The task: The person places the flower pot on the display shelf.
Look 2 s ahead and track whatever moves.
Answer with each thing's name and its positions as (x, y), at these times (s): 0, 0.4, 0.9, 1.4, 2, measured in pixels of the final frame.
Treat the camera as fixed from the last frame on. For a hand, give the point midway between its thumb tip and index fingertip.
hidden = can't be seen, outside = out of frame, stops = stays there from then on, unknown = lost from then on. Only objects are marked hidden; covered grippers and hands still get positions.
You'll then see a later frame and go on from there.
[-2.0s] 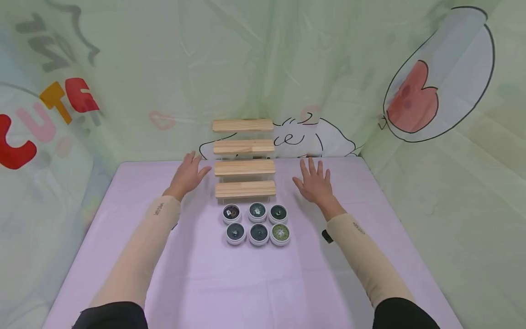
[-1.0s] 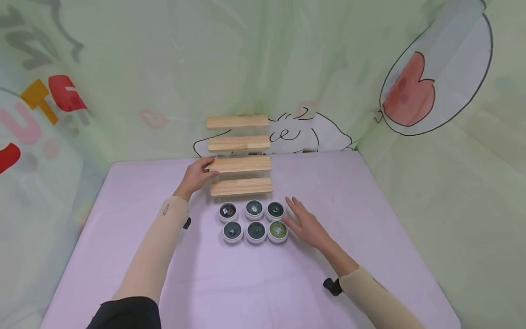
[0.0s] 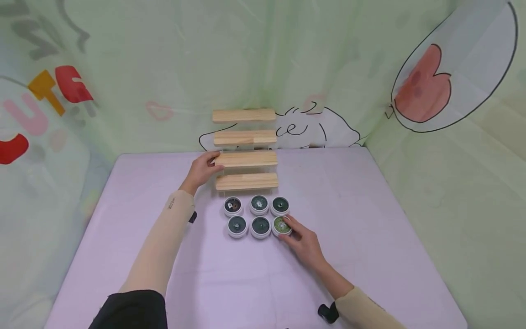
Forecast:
white pot with light green top: (282, 226) (281, 221) (269, 179) (255, 145) (240, 117)
right hand: (294, 226) (293, 222) (281, 180) (267, 144) (250, 115)

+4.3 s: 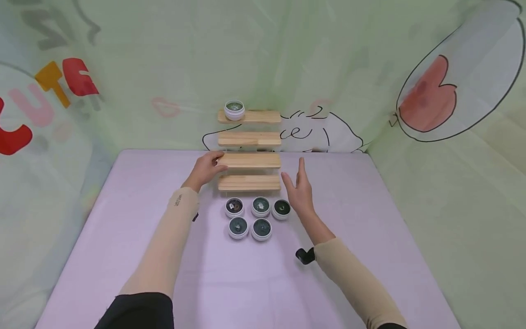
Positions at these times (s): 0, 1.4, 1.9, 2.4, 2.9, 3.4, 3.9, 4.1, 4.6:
white pot with dark green top: (281, 209) (282, 208) (284, 201) (286, 196) (284, 190) (282, 158) (275, 129) (272, 119) (267, 116)
right hand: (305, 164) (295, 203) (296, 197) (298, 190) (296, 185) (295, 153) (288, 123) (285, 115) (280, 110)

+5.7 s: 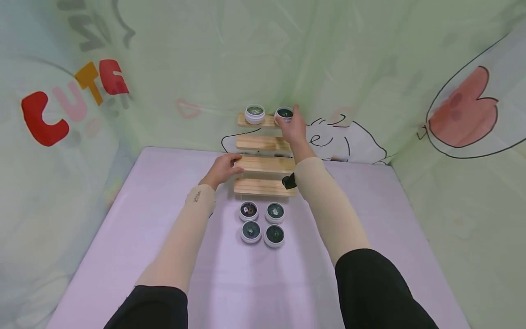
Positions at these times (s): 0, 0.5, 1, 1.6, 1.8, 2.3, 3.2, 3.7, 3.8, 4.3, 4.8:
right hand: (299, 110) (303, 113) (309, 129) (308, 150) unknown

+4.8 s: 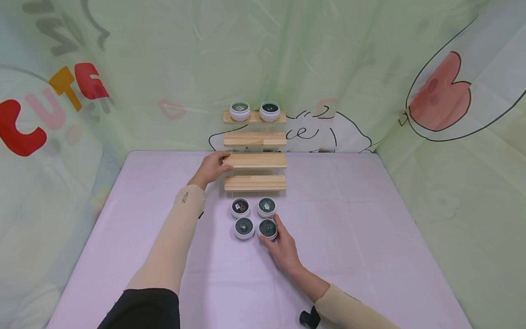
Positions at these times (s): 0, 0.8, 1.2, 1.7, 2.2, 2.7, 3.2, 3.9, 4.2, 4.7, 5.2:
white pot with dark green top: (267, 228) (270, 225) (271, 216) (269, 196) (264, 171) (258, 159) (249, 143) (246, 136) stops
right hand: (280, 225) (282, 221) (284, 212) (282, 190) (278, 166) (271, 153) (263, 138) (260, 131) (259, 129) (256, 128) (260, 133)

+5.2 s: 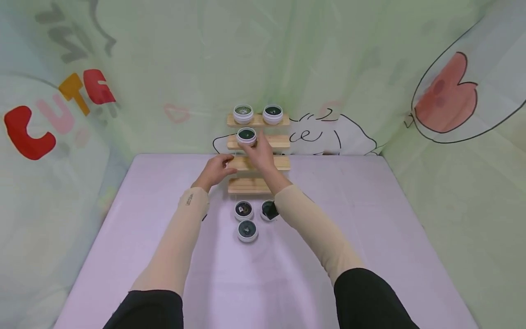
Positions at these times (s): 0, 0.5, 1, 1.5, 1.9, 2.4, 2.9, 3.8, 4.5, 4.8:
white pot with teal top: (270, 210) (270, 210) (270, 210) (270, 210) (270, 210) (270, 210) (269, 208) (271, 174) (275, 141) (273, 138)
right hand: (263, 135) (275, 148) (284, 167) (285, 189) (284, 202) (284, 206) (281, 204) (285, 169) (289, 136) (287, 133)

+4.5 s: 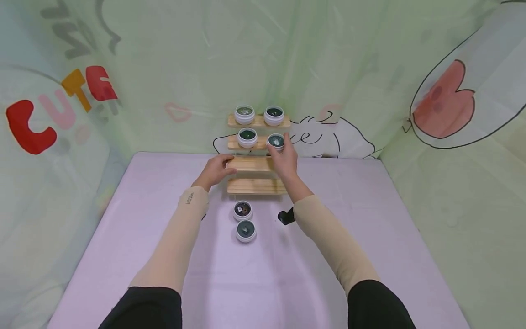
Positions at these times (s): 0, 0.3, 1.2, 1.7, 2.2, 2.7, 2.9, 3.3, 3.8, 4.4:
right hand: (290, 138) (288, 134) (287, 134) (288, 145) (271, 180) (263, 212) (260, 218) (259, 223) stops

